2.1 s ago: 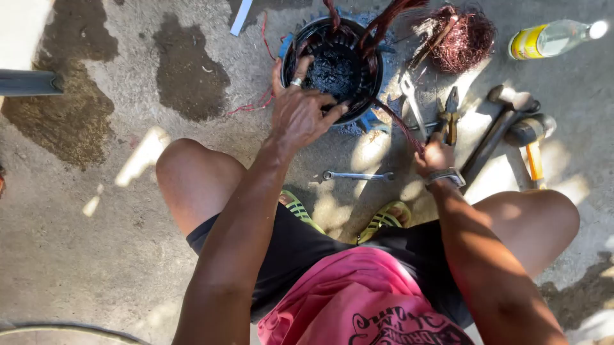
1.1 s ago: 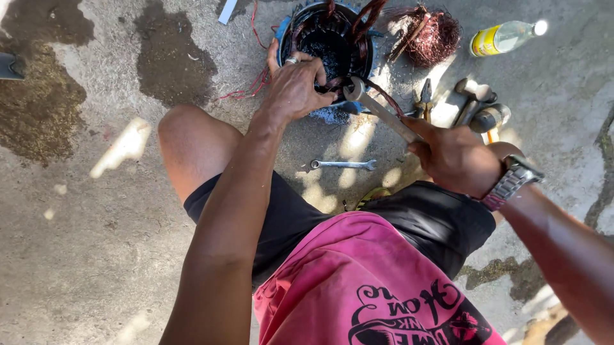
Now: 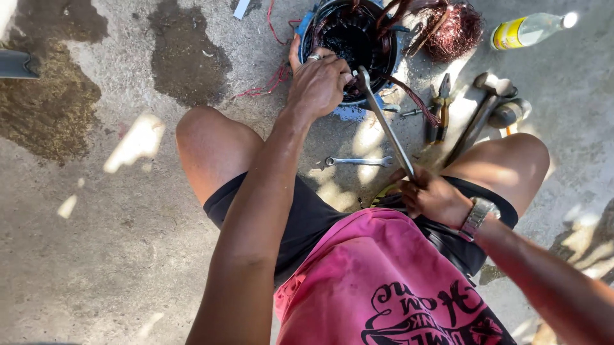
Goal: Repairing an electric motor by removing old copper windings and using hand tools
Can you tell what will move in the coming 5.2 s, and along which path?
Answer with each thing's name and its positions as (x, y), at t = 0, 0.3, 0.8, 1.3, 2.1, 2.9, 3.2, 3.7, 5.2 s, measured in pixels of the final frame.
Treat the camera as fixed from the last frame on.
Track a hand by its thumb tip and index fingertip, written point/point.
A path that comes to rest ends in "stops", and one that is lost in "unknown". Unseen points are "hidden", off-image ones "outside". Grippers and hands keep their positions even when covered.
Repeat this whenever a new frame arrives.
large silver combination wrench: (388, 132) (373, 127) (371, 127) (362, 135) (345, 118) (451, 148) (466, 143) (382, 112) (386, 120)
blue motor stator with copper windings: (349, 52) (345, 52) (345, 54) (349, 48) (349, 32) (322, 31) (331, 36) (339, 32) (341, 46)
left hand: (346, 75)/(345, 79) (330, 39)/(330, 19) (355, 7)/outside (360, 11)/outside (371, 65)/(343, 77) (295, 42)/(305, 47) (356, 77)/(341, 75) (245, 65)/(261, 72) (326, 68)/(317, 77)
right hand: (401, 187)/(391, 184) (381, 174)/(382, 187) (386, 174)/(388, 171) (392, 157)/(391, 148) (354, 146)/(359, 131) (424, 181)/(424, 192) (438, 161)/(429, 167) (366, 149)/(380, 145) (372, 141)/(374, 139)

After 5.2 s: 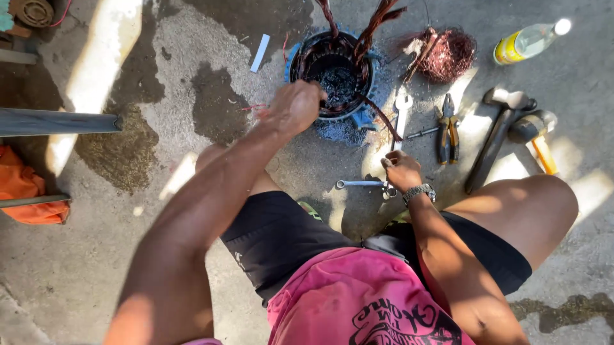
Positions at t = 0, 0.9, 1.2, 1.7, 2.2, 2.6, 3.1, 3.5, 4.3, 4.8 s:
large silver combination wrench: (397, 142) (400, 139) (402, 141) (403, 141) (400, 143) (399, 141) (399, 138) (429, 139) (376, 124) (360, 105)
blue motor stator with copper windings: (331, 75) (333, 70) (338, 71) (339, 71) (337, 72) (335, 71) (335, 66) (322, 71) (318, 68) (316, 71)
left hand: (321, 94)/(316, 102) (314, 124)/(325, 111) (300, 67)/(307, 78) (324, 134)/(328, 136) (297, 101)/(299, 95) (315, 107)/(330, 117) (314, 108)/(319, 123) (335, 104)/(328, 109) (327, 99)/(326, 101) (319, 90)/(326, 78)
right hand: (383, 161)/(386, 160) (384, 161)/(386, 159) (382, 163)/(385, 161) (379, 164)/(382, 162) (378, 166)/(381, 166) (384, 162)/(390, 162) (387, 156)/(394, 158) (416, 161)/(415, 150) (403, 148)/(390, 119) (380, 112)/(369, 110)

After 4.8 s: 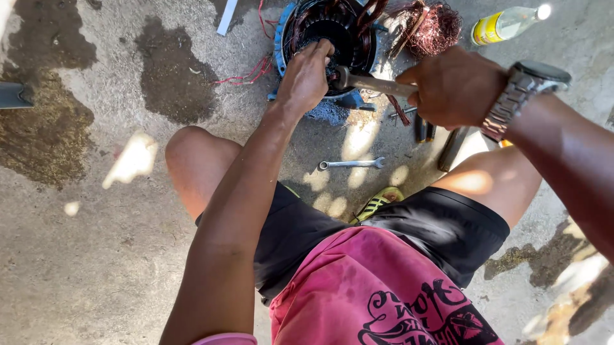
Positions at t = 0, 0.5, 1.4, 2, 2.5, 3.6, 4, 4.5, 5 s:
large silver combination wrench: (393, 88) (362, 125) (353, 123) (355, 135) (363, 123) (376, 121) (374, 120) (409, 134) (409, 134)
blue motor stator with copper windings: (325, 46) (333, 47) (324, 53) (332, 64) (349, 44) (333, 23) (354, 18) (383, 35) (383, 35)
short bundle of copper wire strands: hidden hidden hidden hidden hidden hidden hidden (481, 5) (429, 136)
left hand: (321, 68)/(330, 54) (325, 7)/outside (304, 9)/(285, 16) (305, 30)/(291, 34) (321, 3)/(306, 19) (347, 35)/(344, 50) (357, 30)/(348, 53) (463, 6)/(426, 45) (420, 96)/(406, 105)
right hand: (421, 97)/(401, 94) (364, 164)/(365, 179) (366, 167)/(369, 171) (375, 174)/(379, 171) (361, 133)/(364, 122) (390, 147)/(395, 145) (390, 132)/(402, 132) (460, 89)/(474, 41) (405, 132)/(393, 149)

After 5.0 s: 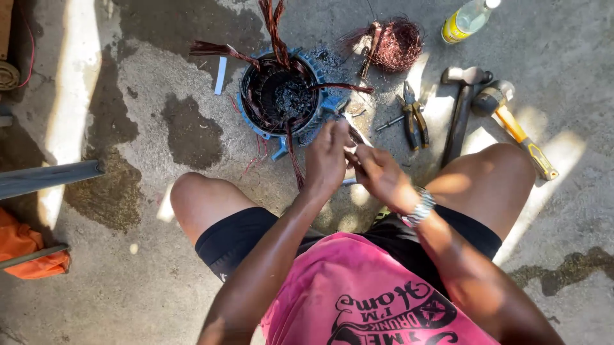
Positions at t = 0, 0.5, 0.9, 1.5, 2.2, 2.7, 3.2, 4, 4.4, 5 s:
large silver combination wrench: (363, 141) (363, 141) (363, 141) (363, 141) (363, 141) (363, 141) (363, 141) (363, 141) (348, 144) (257, 128)
blue motor stator with copper windings: (282, 95) (282, 95) (282, 95) (289, 93) (297, 92) (288, 98) (288, 98) (288, 98) (293, 98) (293, 92)
short bundle of copper wire strands: (352, 153) (369, 195) (388, 191) (398, 130) (409, 67) stops
left hand: (342, 123)/(348, 130) (365, 205)/(350, 184) (367, 174)/(363, 210) (314, 98)/(314, 103) (296, 95)/(295, 96) (313, 105)/(308, 107) (386, 143)/(380, 125) (308, 97)/(302, 99) (322, 112)/(343, 119) (254, 83)/(258, 79)
right hand: (352, 153)/(352, 169) (361, 200)/(368, 217) (380, 204)/(384, 198) (403, 81)/(419, 41) (425, 118)/(424, 110) (388, 106)/(380, 84) (396, 148)/(384, 161) (398, 162)/(399, 162) (397, 170)/(402, 169) (406, 142)/(401, 146)

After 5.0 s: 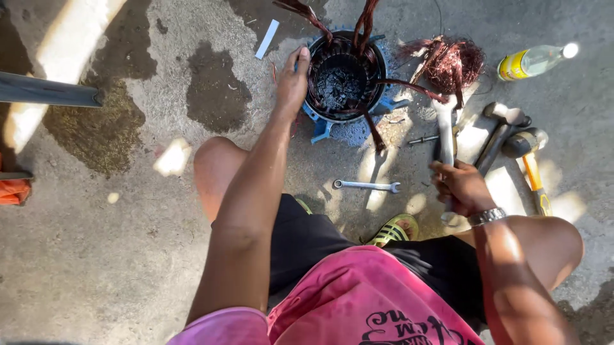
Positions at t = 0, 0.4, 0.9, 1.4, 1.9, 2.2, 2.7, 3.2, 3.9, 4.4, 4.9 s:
large silver combination wrench: (446, 153) (400, 110) (394, 43) (519, 128) (439, 192) (480, 205) (459, 203) (412, 192) (398, 194) (400, 183) (427, 170)
blue motor stator with copper windings: (343, 77) (336, 82) (335, 106) (340, 111) (341, 113) (336, 110) (340, 110) (337, 114) (341, 112) (336, 106) (336, 106)
left hand: (304, 53)/(303, 47) (297, 60)/(299, 54) (314, 148)/(298, 142) (341, 144)/(335, 142) (350, 133)/(347, 138) (484, 83)/(477, 79) (339, 146)/(332, 143) (338, 140)/(334, 135) (331, 141)/(334, 135) (337, 146)/(338, 146) (351, 130)/(342, 118)
right hand: (440, 164)/(432, 166) (396, 115)/(390, 116) (390, 55)/(388, 45) (513, 167)/(499, 155) (442, 221)/(434, 220) (479, 228)/(468, 221) (456, 233)/(442, 215) (424, 230)/(416, 212) (408, 226)/(399, 199) (414, 224)/(404, 199) (431, 196)/(425, 177)

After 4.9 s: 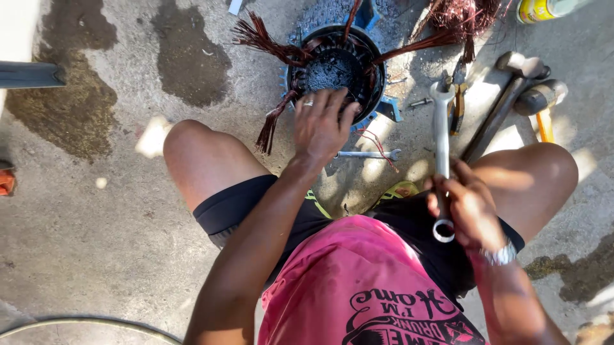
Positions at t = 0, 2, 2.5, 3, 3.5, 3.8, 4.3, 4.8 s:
large silver combination wrench: (442, 161) hidden (391, 71) (435, 105) (425, 175) (422, 155) (439, 123) (426, 128)
blue motor stator with copper windings: (336, 77) (329, 60) (335, 41) (342, 45) (349, 65) (350, 56) stops
left hand: (353, 104)/(343, 88) (341, 88)/(331, 99) (351, 68)/(338, 74) (348, 75)/(344, 78) (349, 77)/(348, 73) (345, 78)/(352, 70) (341, 85)/(351, 69) (349, 74)/(354, 68)
right hand: (443, 180)/(437, 156) (404, 36)/(384, 9) (425, 70)/(430, 77) (443, 123)/(453, 119) (447, 222)/(428, 220) (442, 185)/(425, 176) (479, 156)/(467, 145) (453, 143)/(443, 154)

